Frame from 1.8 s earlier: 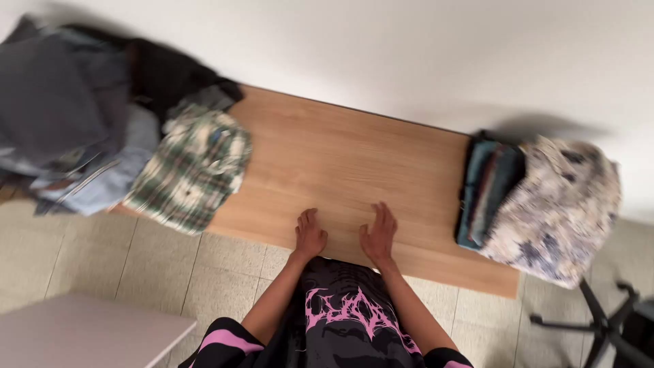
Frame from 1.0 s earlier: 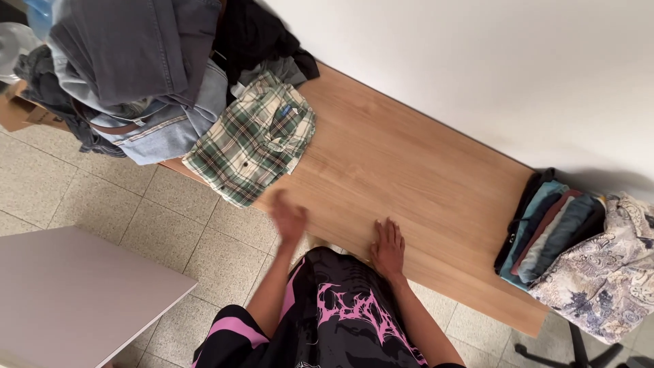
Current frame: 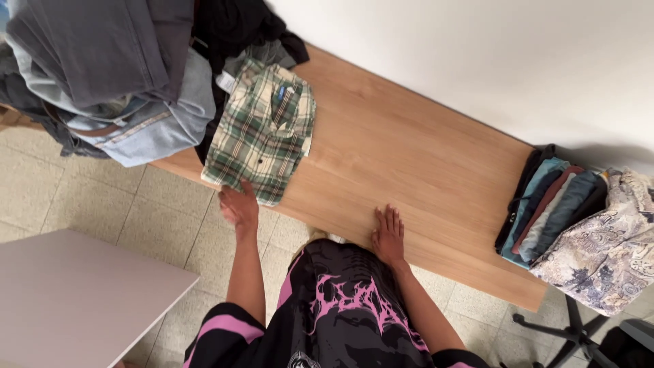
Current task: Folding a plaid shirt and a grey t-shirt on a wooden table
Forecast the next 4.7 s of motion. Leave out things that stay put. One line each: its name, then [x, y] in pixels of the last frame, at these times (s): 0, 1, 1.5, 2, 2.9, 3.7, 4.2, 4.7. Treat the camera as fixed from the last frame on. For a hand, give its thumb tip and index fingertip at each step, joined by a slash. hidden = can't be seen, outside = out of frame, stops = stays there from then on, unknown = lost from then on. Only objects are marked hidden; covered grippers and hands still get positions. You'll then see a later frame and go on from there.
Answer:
green plaid shirt: [261, 133] [321, 124] [345, 156] [353, 171] [408, 198] [416, 181] [417, 191] [407, 200]
left hand: [241, 183]/[232, 190] [344, 189]/[339, 167] [356, 221]/[354, 210] [334, 191]/[312, 180] [406, 205]/[378, 186] [407, 189]/[405, 169] [407, 217]/[414, 215] [393, 228]/[391, 212]
right hand: [375, 232]/[377, 209] [351, 192]/[359, 173] [357, 193]/[371, 191] [376, 209]/[392, 203] [411, 238]/[424, 237] [417, 235]/[428, 218] [433, 222]/[427, 215] [420, 224]/[430, 227]

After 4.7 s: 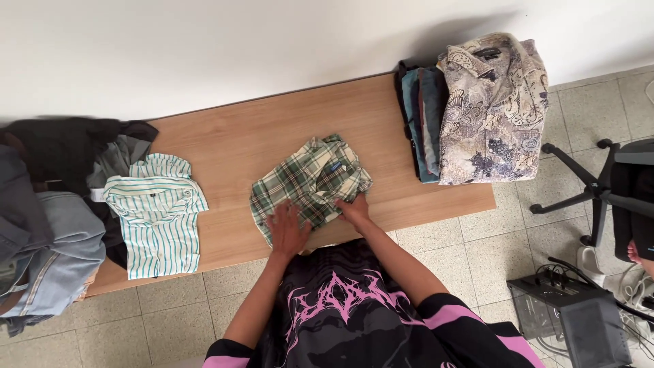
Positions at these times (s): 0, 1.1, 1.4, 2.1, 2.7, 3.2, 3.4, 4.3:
green plaid shirt: [309, 188] [319, 192] [319, 193] [324, 192] [321, 194] [315, 195] [315, 193] [364, 166]
left hand: [309, 220]/[300, 208] [277, 212]/[262, 212] [273, 218]/[261, 216] [290, 201]/[284, 189] [291, 212]/[269, 203] [298, 217]/[283, 207] [288, 217]/[286, 206] [351, 204]/[338, 173]
right hand: [336, 200]/[353, 195] [352, 188]/[367, 180] [352, 187]/[368, 179] [358, 184]/[364, 181] [341, 193]/[362, 190] [328, 196]/[353, 176] [336, 185]/[339, 183] [400, 162]/[410, 137]

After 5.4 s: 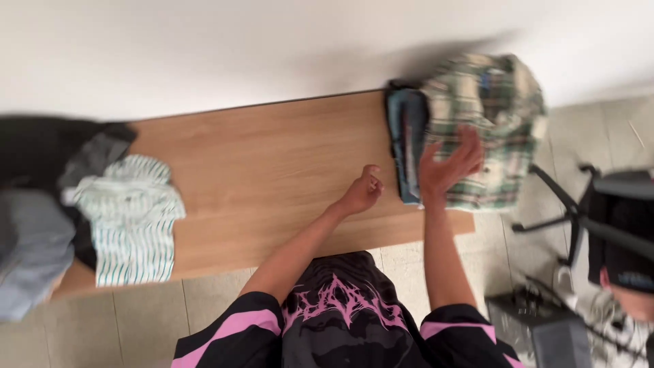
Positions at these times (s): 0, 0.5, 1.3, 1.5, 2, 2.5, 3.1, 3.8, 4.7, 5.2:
grey t-shirt: [94, 155] [94, 155] [94, 155] [94, 155] [95, 148] [56, 156] [1, 168] [236, 168] [302, 179] [305, 197]
left hand: [380, 189]/[378, 169] [260, 217]/[255, 203] [170, 200]/[149, 190] [138, 173]/[118, 166] [117, 161]/[109, 160] [100, 159]/[99, 162] [29, 142]/[34, 147] [177, 161]/[184, 165] [268, 244]/[264, 238] [296, 233]/[282, 216]
right hand: [442, 143]/[464, 127] [295, 201]/[290, 182] [266, 235]/[257, 217] [265, 235]/[258, 215] [264, 231]/[258, 212] [265, 229]/[259, 209] [267, 225]/[262, 204] [278, 167]/[300, 150] [340, 217]/[337, 209] [329, 249]/[337, 238]

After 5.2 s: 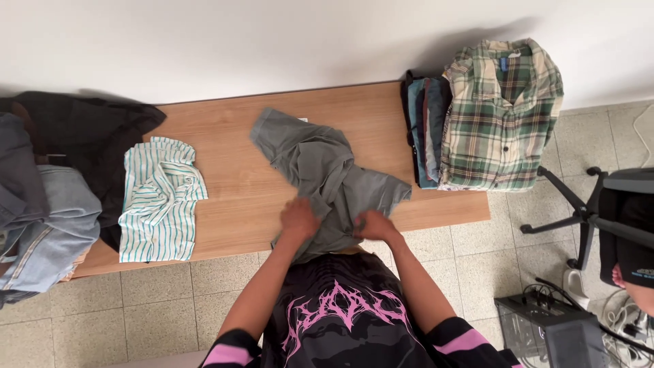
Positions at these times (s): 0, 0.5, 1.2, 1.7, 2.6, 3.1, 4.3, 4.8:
grey t-shirt: [329, 182] [330, 180] [312, 203] [317, 199] [320, 198] [342, 194] [323, 198] [321, 197]
left hand: [318, 218]/[304, 203] [314, 198]/[313, 193] [239, 246]/[219, 242] [288, 198]/[283, 194] [272, 185]/[270, 176] [301, 213]/[288, 201] [254, 198]/[244, 203] [260, 208]/[250, 190]
right hand: [352, 234]/[358, 224] [366, 197]/[370, 185] [375, 214]/[383, 215] [332, 197]/[335, 181] [330, 189]/[331, 162] [309, 189]/[299, 180] [369, 152]/[367, 139] [369, 152]/[371, 149]

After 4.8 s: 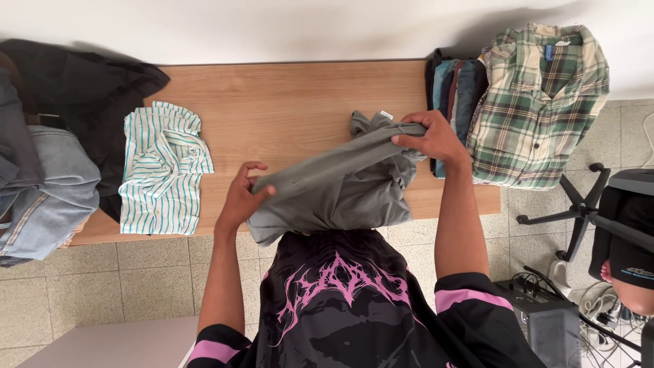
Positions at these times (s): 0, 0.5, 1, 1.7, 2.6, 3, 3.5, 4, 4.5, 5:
grey t-shirt: [339, 182] [328, 159] [330, 71] [318, 143] [320, 143] [321, 151] [316, 177] [305, 120] [302, 123] [314, 134]
left hand: [273, 189]/[262, 168] [250, 135]/[243, 144] [151, 101]/[168, 104] [269, 218]/[269, 215] [265, 219]/[269, 217] [277, 245]/[274, 221] [235, 185]/[242, 173] [253, 152]/[225, 133] [245, 179]/[228, 165] [234, 175]/[233, 177]
right hand: [397, 139]/[398, 136] [422, 73]/[423, 78] [587, 1]/[577, 19] [384, 199]/[382, 192] [382, 203]/[383, 198] [392, 228]/[390, 223] [399, 156]/[392, 153] [394, 128]/[397, 126] [373, 164]/[380, 161] [414, 148]/[415, 150]

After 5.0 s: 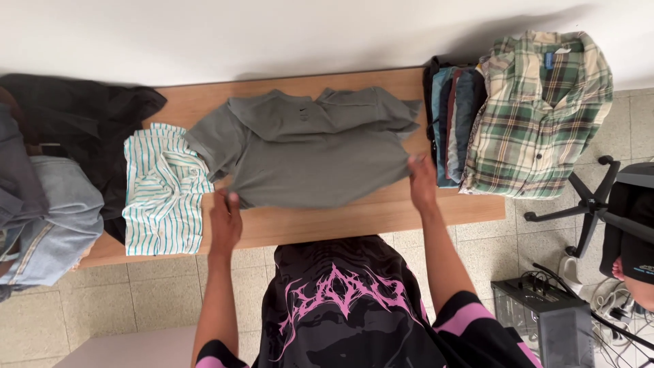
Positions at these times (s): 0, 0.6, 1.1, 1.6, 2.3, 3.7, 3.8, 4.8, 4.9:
grey t-shirt: [312, 148] [311, 156] [313, 155] [313, 166] [322, 176] [335, 202] [342, 194] [306, 187] [305, 187]
left hand: [233, 196]/[233, 196] [276, 217]/[271, 203] [270, 221]/[274, 216] [287, 217]/[281, 210] [334, 283]/[341, 282] [341, 269]/[344, 242] [309, 221]/[315, 212] [346, 215]/[343, 175] [336, 199]/[329, 186]
right hand: [413, 159]/[415, 160] [375, 193]/[391, 178] [395, 188]/[399, 188] [384, 194]/[388, 185] [313, 211]/[305, 201] [292, 213]/[290, 205] [297, 211]/[297, 204] [338, 209]/[325, 185] [346, 210]/[343, 188]

